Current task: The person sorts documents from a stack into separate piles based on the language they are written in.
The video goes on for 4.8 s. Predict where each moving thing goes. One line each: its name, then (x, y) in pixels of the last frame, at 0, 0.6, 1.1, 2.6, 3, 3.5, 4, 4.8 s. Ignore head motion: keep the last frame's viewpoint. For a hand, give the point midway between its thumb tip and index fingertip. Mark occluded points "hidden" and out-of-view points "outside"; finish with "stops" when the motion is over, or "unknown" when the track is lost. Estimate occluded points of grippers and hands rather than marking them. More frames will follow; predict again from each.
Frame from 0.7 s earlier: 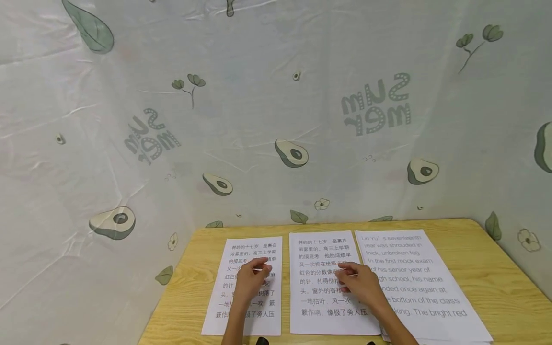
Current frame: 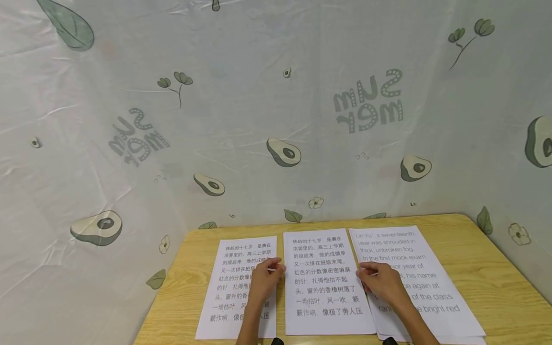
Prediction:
white sheet with Chinese text: (323, 277) (323, 277) (322, 278) (314, 272) (299, 269) (274, 272) (252, 279) (242, 281)
left hand: (289, 263) (292, 267) (294, 267) (282, 262) (268, 261) (245, 265) (224, 272) (215, 272)
right hand: (363, 268) (362, 271) (361, 271) (354, 266) (339, 265) (313, 268) (291, 274) (279, 277)

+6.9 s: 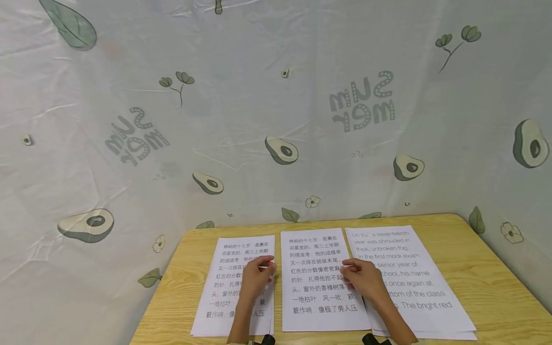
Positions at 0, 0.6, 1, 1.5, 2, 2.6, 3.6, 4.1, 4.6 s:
white sheet with Chinese text: (319, 276) (319, 276) (319, 276) (316, 265) (317, 267) (317, 269) (295, 268) (277, 271) (259, 277)
left hand: (280, 262) (283, 263) (285, 264) (289, 268) (290, 266) (291, 267) (264, 264) (246, 266) (228, 270)
right hand: (346, 267) (357, 268) (358, 270) (355, 270) (353, 267) (353, 266) (334, 263) (314, 266) (296, 272)

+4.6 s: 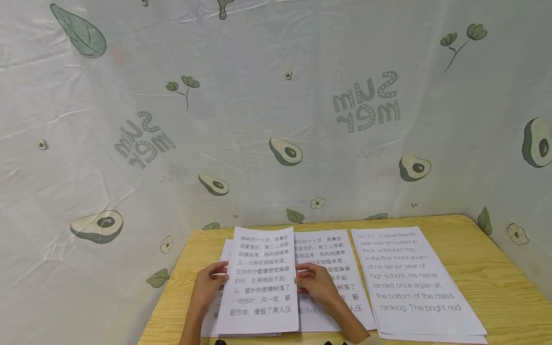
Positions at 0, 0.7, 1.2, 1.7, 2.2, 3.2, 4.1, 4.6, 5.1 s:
white sheet with Chinese text: (262, 277) (248, 284) (244, 289) stops
left hand: (233, 270) (220, 275) (220, 275) (235, 269) (272, 269) (294, 268) stops
right hand: (300, 273) (282, 278) (283, 279) (303, 277) (338, 272) (364, 272) stops

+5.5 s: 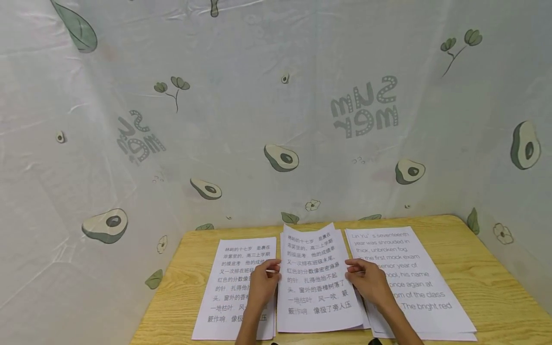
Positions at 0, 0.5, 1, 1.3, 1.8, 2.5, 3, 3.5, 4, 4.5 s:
white sheet with Chinese text: (314, 275) (295, 275) (275, 289) (266, 290) (253, 292) (241, 293) stops
left hand: (285, 268) (267, 270) (246, 281) (235, 282) (223, 283) (213, 284) (211, 282) (240, 275) (275, 272) (288, 271)
right hand: (350, 268) (333, 267) (315, 280) (305, 283) (291, 287) (279, 288) (282, 288) (306, 284) (342, 276) (359, 275)

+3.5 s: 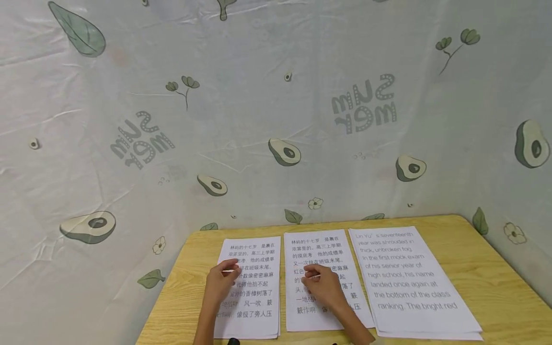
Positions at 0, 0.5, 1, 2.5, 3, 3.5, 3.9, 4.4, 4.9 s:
white sheet with Chinese text: (322, 276) (322, 276) (322, 276) (321, 273) (320, 273) (320, 271) (313, 270) (288, 269) (262, 273)
left hand: (245, 265) (279, 263) (291, 262) (296, 265) (292, 265) (290, 263) (284, 261) (258, 262) (233, 268)
right hand: (308, 274) (343, 267) (359, 266) (357, 267) (358, 265) (359, 265) (351, 262) (326, 261) (302, 263)

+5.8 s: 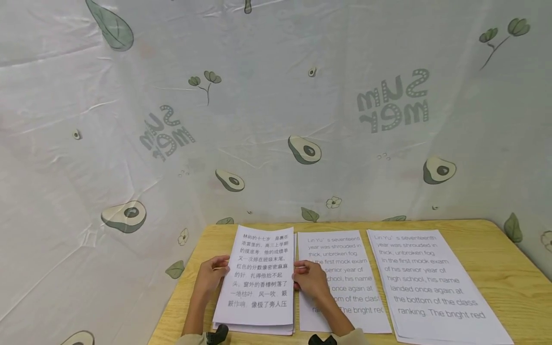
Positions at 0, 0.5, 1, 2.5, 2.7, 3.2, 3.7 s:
white sheet with English text: (336, 278) (336, 278) (336, 278) (359, 270) (360, 270) (370, 273) hidden
left hand: (234, 263) (233, 261) (270, 258) (307, 267) (308, 267) (311, 262) unknown
right hand: (298, 269) (302, 269) (335, 265) (375, 275) (376, 273) (384, 268) unknown

